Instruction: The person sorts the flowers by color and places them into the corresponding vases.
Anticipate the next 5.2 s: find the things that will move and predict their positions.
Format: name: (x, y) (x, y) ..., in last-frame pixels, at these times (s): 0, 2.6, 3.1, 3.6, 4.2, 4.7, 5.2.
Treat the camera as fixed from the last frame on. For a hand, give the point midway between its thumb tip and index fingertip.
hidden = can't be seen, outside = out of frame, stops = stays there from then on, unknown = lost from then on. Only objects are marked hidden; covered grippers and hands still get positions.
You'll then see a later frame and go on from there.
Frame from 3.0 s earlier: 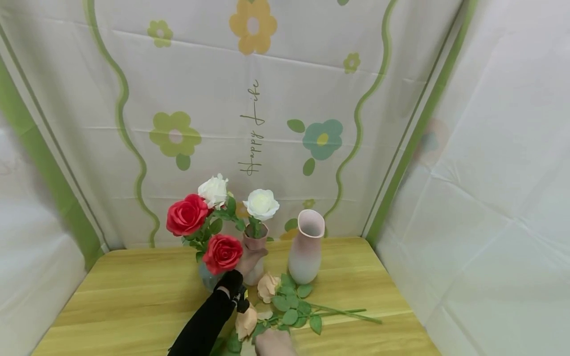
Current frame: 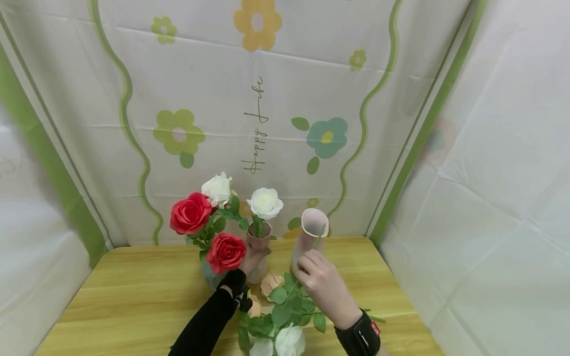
white rose with leafy stem: (283, 312) (270, 244) (298, 212) (316, 206) (313, 206) (329, 207) (348, 213)
right hand: (298, 273) (328, 249) (315, 258) (303, 259) (295, 258) (299, 243) (303, 232)

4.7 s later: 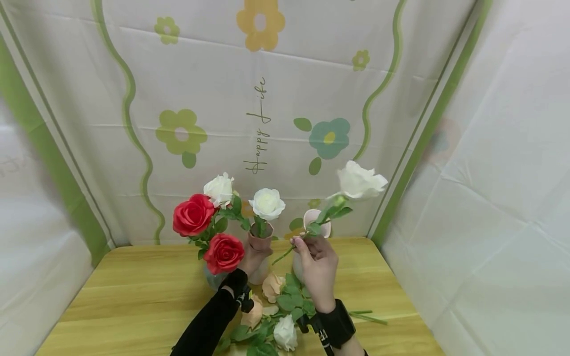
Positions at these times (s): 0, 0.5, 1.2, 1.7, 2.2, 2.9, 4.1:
white rose with leafy stem: (331, 208) (350, 215) (324, 205) (288, 211) (264, 214) (269, 221) (269, 221)
right hand: (301, 244) (305, 233) (289, 222) (270, 229) (262, 234) (280, 262) outside

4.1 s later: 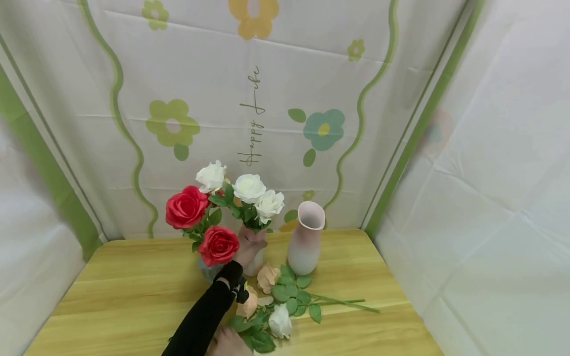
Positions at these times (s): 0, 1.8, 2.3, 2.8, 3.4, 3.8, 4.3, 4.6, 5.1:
white rose with leafy stem: (264, 333) (294, 338) (302, 309) (292, 288) (287, 252) (304, 254) (315, 253) (320, 242) (327, 239)
right hand: outside outside (283, 340) (289, 316) (287, 296) (299, 284) (293, 274) (294, 260) (290, 243)

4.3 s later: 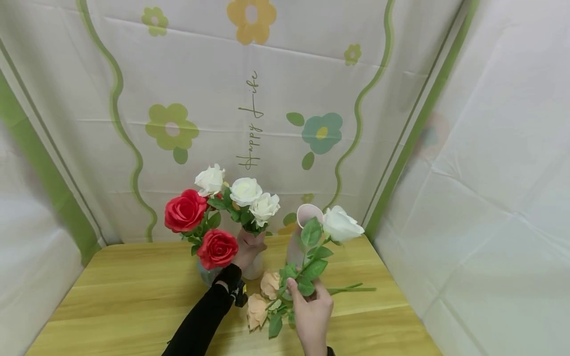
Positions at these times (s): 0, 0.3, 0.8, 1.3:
white rose with leafy stem: (313, 255) (319, 244) (325, 241) (313, 239)
right hand: (292, 276) (292, 262) (289, 246) (279, 236)

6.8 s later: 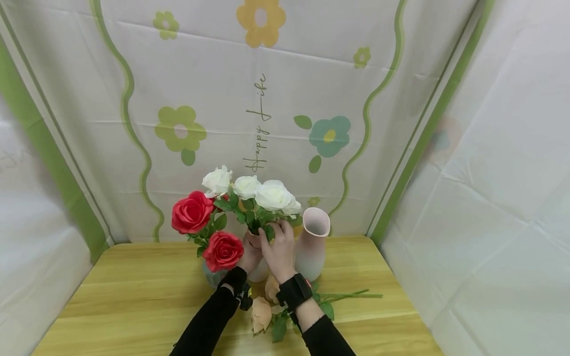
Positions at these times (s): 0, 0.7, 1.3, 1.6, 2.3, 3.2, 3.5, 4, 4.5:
peach rose with leafy stem: (282, 311) (282, 311) (282, 311) (282, 311) (282, 311) (304, 310) (303, 313) (306, 317) (310, 326)
left hand: (260, 233) (263, 232) (263, 250) unknown
right hand: (262, 229) (262, 231) (295, 268) (310, 291) (318, 308) (316, 306) (315, 309) (313, 314) (313, 315)

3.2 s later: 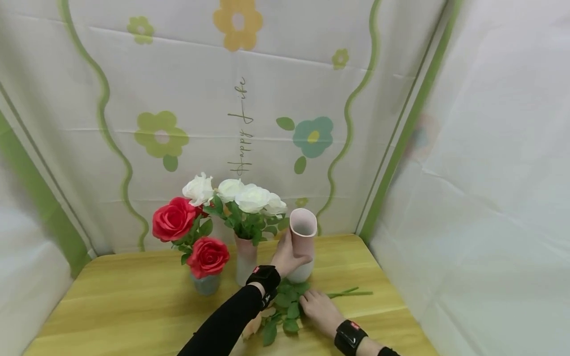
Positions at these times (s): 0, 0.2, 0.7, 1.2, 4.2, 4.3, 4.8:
peach rose with leafy stem: (287, 311) (286, 314) (285, 320) (286, 328) (321, 231) (320, 224) (297, 209)
right hand: (306, 307) (305, 310) (303, 314) (302, 316) (324, 236) (317, 231) (315, 219)

